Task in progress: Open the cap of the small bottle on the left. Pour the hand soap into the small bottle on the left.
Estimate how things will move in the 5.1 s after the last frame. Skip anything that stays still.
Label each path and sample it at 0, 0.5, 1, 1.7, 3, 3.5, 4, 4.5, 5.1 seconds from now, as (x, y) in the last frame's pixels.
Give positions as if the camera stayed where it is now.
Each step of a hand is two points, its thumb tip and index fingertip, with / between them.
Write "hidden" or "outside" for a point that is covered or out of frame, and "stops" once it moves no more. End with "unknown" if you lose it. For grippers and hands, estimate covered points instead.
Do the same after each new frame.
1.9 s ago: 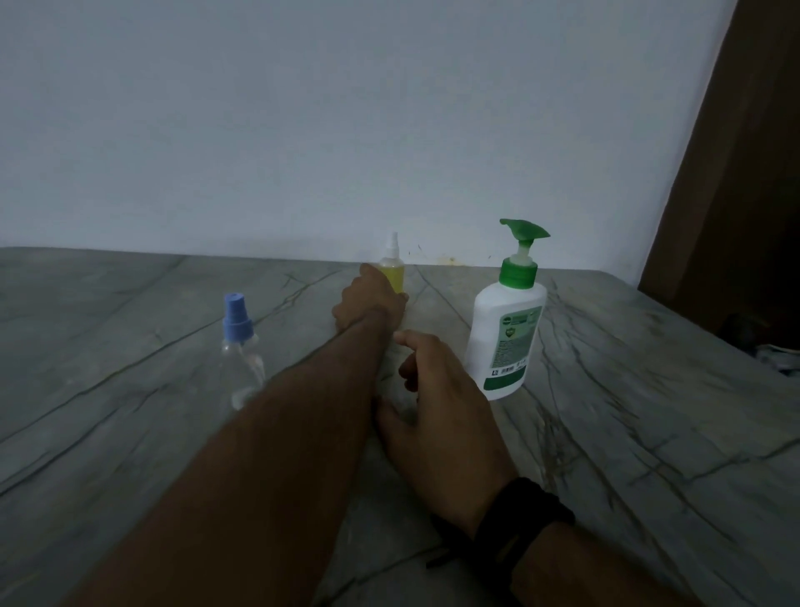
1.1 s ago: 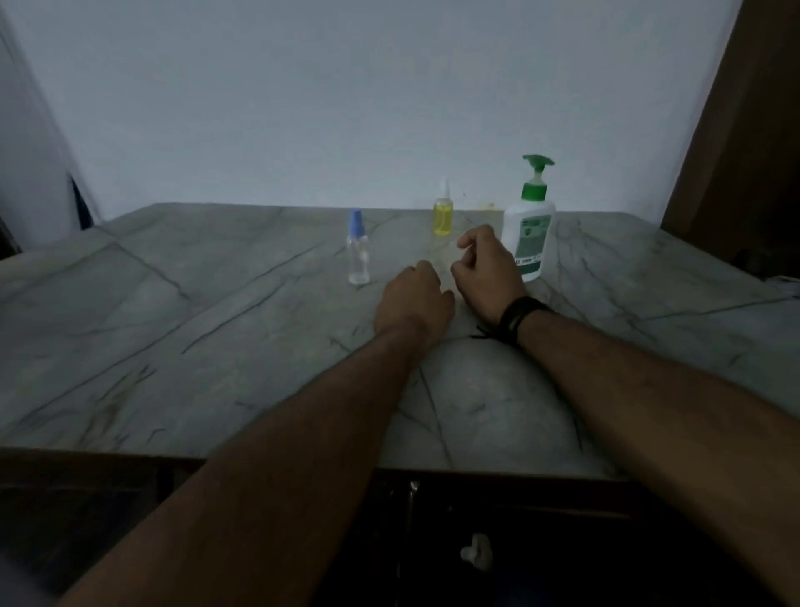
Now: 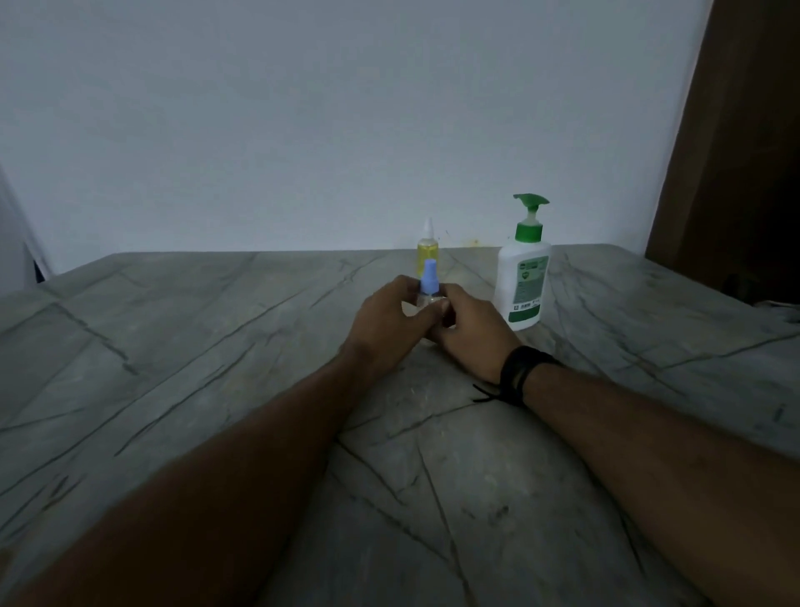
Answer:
blue spray cap: (429, 278) (431, 274) (434, 274) (430, 267) (410, 324) stops
white hand soap bottle with green pump: (522, 274) (522, 274) (522, 274) (522, 274) (522, 274) (516, 275) (520, 278) (500, 315) (494, 325)
left hand: (443, 299)/(428, 285) (432, 283)/(426, 266) (431, 272)/(421, 271) (439, 274)/(432, 266) (437, 319)/(423, 303) (446, 318)/(424, 308) (446, 319)/(424, 307) (445, 320)/(421, 305) (442, 319)/(416, 289)
right hand: (421, 320)/(425, 285) (416, 321)/(425, 293) (418, 319)/(426, 287) (416, 322)/(426, 288) (426, 290)/(442, 238) (474, 261)/(545, 166) (485, 266)/(539, 184) (457, 316)/(437, 241) (451, 333)/(421, 248)

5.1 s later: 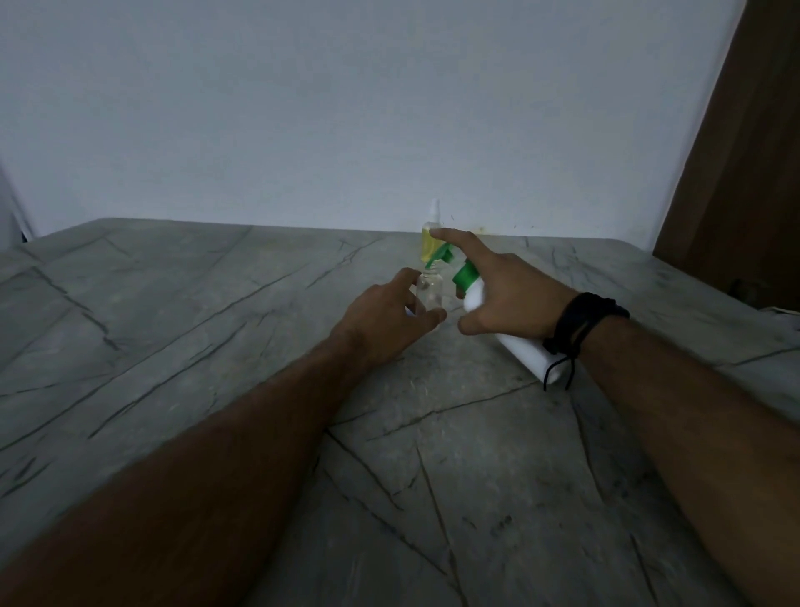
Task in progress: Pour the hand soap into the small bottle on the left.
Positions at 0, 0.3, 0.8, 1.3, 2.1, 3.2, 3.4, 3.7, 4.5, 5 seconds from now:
right hand: (455, 324)/(430, 232) (453, 318)/(441, 249) (454, 316)/(442, 248) (459, 315)/(445, 243) stops

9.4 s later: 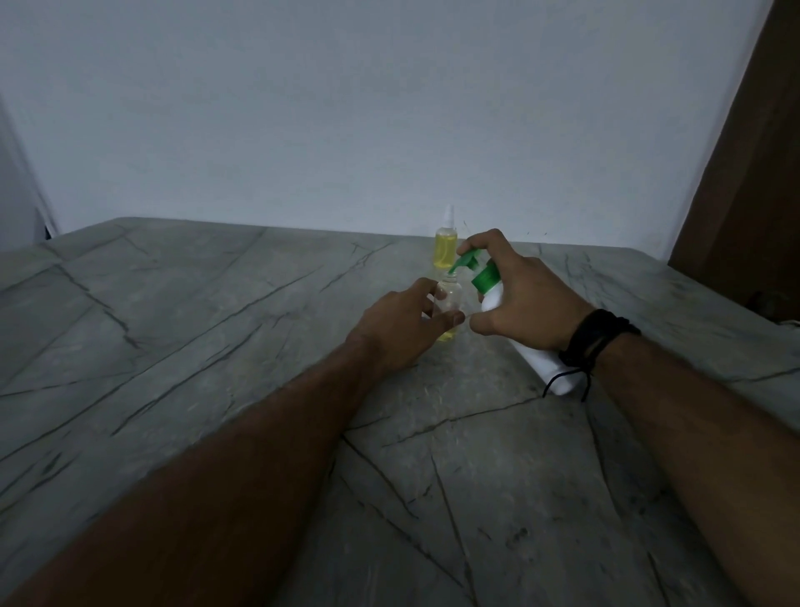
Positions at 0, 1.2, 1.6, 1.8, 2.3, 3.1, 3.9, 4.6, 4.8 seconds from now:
left hand: (463, 310)/(442, 292) (463, 309)/(441, 290) (462, 310)/(441, 291) (462, 309)/(441, 291) (462, 309)/(441, 290) (463, 309)/(440, 291) (462, 310)/(441, 291) (467, 309)/(438, 281) (465, 277)/(434, 248)
right hand: (468, 321)/(460, 252) (468, 318)/(463, 252) (471, 316)/(466, 250) (471, 316)/(463, 246) (469, 316)/(464, 251) (470, 317)/(465, 251) (470, 315)/(465, 250) (469, 309)/(467, 221) (470, 309)/(464, 218)

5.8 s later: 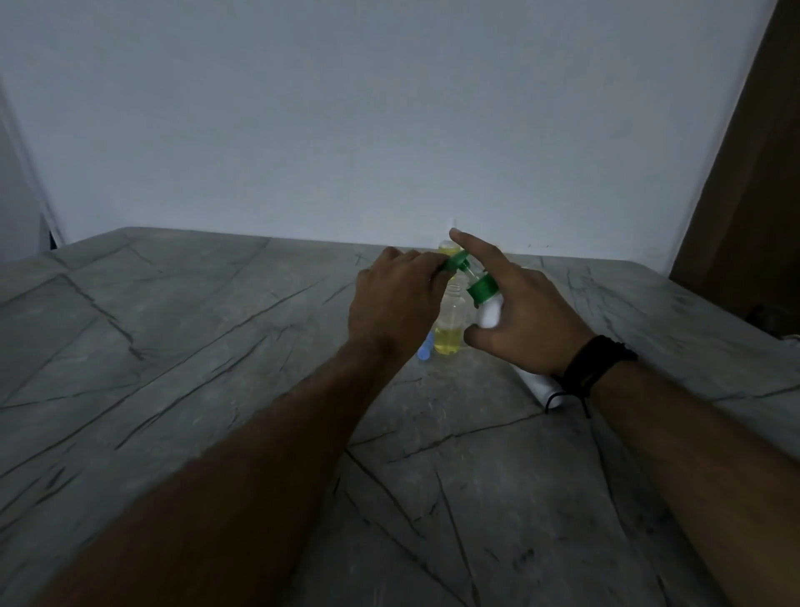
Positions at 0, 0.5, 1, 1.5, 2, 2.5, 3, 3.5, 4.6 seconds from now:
left hand: (443, 265)/(445, 266) (399, 278)/(424, 264) (438, 262)/(436, 266) (434, 302)/(430, 265) (464, 314)/(443, 301) (465, 319)/(444, 304) stops
right hand: (456, 328)/(454, 224) (467, 321)/(466, 220) (461, 328)/(455, 225) (473, 324)/(465, 243) (471, 339)/(454, 267) (466, 337)/(459, 269) (470, 333)/(465, 264) stops

